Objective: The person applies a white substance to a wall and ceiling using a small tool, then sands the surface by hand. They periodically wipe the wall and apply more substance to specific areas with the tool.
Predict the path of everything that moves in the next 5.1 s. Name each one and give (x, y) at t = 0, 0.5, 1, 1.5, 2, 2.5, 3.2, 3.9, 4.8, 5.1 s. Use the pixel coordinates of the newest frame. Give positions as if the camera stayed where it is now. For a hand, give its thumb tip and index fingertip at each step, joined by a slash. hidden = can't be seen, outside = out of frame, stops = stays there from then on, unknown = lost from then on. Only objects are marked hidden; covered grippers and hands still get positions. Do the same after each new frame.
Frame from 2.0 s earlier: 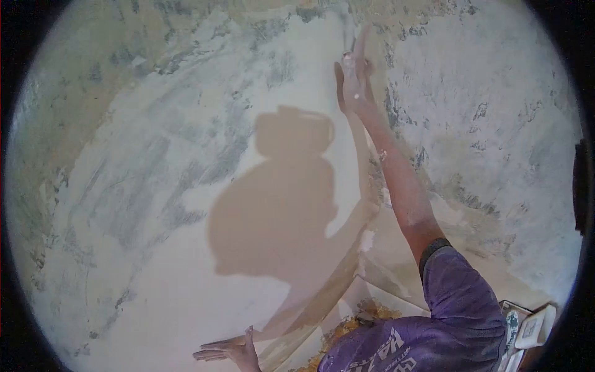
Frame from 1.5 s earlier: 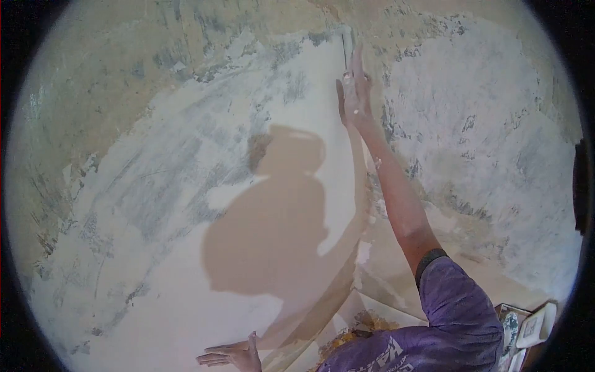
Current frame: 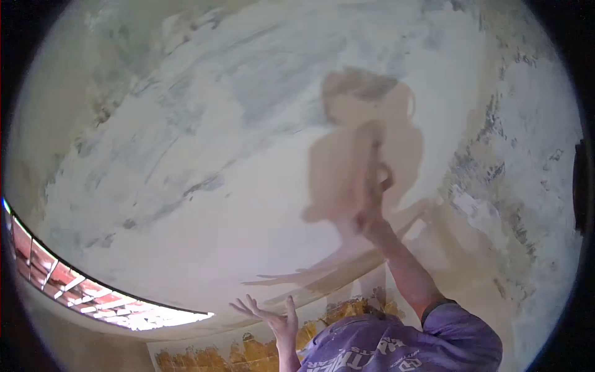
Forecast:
folded piece of sandpaper: (371, 139) (314, 151) (307, 219) (387, 201) (386, 213) (393, 217) (402, 207) (404, 208) (409, 208) (407, 215)
left hand: (288, 298)/(245, 296) (262, 316)/(221, 311) (252, 315)/(211, 311) (257, 313)/(217, 307) (269, 310)/(225, 305) (276, 306)/(230, 300) (293, 296)/(266, 291) (307, 286)/(290, 271) (309, 289)/(297, 273) (308, 290)/(298, 274)
right hand: (345, 211)/(362, 160) (280, 238)/(275, 213) (314, 239)/(326, 216) (353, 227)/(378, 203) (365, 232)/(378, 218) (365, 234)/(371, 224) (384, 223)/(390, 214) (408, 236)/(402, 224) (392, 225)/(406, 215) (398, 233)/(413, 221)

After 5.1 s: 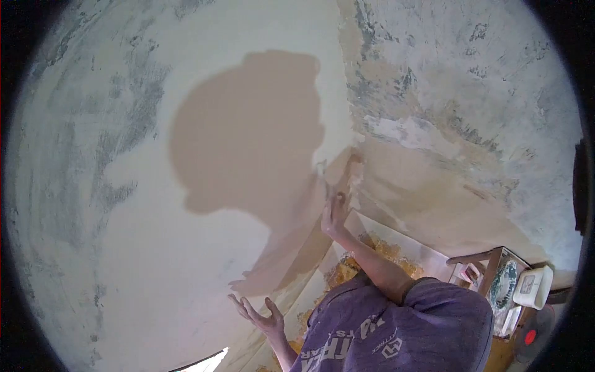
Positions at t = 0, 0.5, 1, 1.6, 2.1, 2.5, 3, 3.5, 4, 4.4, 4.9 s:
folded piece of sandpaper: (324, 178) (327, 183) (317, 176) (313, 139) (239, 163) (199, 166) (153, 221) (218, 11) outside (301, 56) (294, 108)
left hand: (264, 301)/(240, 297) (269, 300)/(245, 296) (272, 301)/(250, 296) (259, 308)/(232, 306) (229, 298)/(193, 313) (233, 295)/(193, 310) (234, 295)/(195, 308) (235, 296)/(194, 309) (234, 295)/(194, 311) stops
right hand: (323, 201)/(333, 180) (319, 197)/(328, 179) (315, 194)/(324, 178) (301, 165)/(310, 137) (256, 190)/(253, 155) (217, 203)/(195, 172) (194, 230)/(161, 202) (238, 114)/(213, 78) (239, 99)/(210, 56) (269, 141)/(264, 99) (289, 160)/(284, 127)

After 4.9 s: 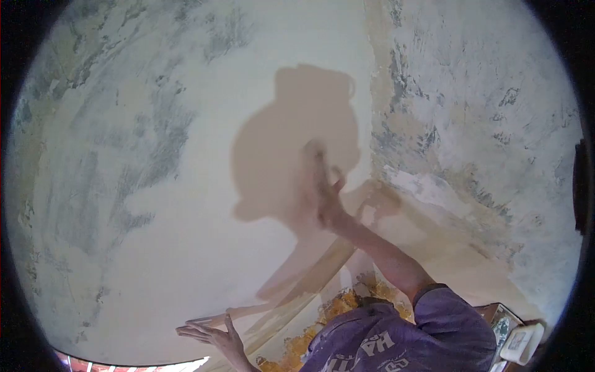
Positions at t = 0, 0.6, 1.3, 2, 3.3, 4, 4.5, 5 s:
folded piece of sandpaper: (315, 156) (284, 203) (320, 105) (290, 147) (154, 310) (199, 283) (282, 231) (322, 241)
left hand: (223, 314)/(185, 322) (230, 294)/(195, 300) (248, 317)/(219, 325) (258, 339)/(247, 334) outside outside (253, 366)/(255, 362) (263, 349)/(266, 345)
right hand: (302, 205)/(303, 174) (303, 229)/(287, 210) (310, 172)/(284, 152) (251, 224)/(263, 177) (170, 335)/(159, 310) (217, 300)/(204, 288) (264, 261)/(286, 238) (305, 240)/(314, 228)

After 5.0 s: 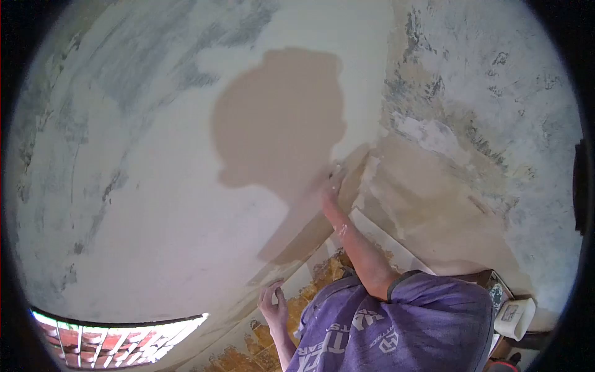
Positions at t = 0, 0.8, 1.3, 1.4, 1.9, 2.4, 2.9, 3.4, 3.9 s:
folded piece of sandpaper: (336, 176) (321, 154) (308, 212) (302, 203) (282, 205) (322, 205) (299, 200) (314, 190) (301, 204)
left hand: (277, 289)/(281, 283) (278, 291)/(282, 285) (260, 303)/(262, 298) (253, 309)/(255, 303) (248, 324)/(250, 320) (252, 325)/(254, 320) (266, 310)/(268, 305) (292, 296)/(295, 289) (281, 305)/(284, 299)
right hand: (320, 173)/(327, 164) (290, 188)/(309, 168) (297, 204)/(316, 199) (286, 205)/(307, 196) (262, 232)/(286, 206) (324, 215)/(342, 196) (306, 204)/(307, 180) (322, 200)/(317, 180) (298, 228)/(293, 209)

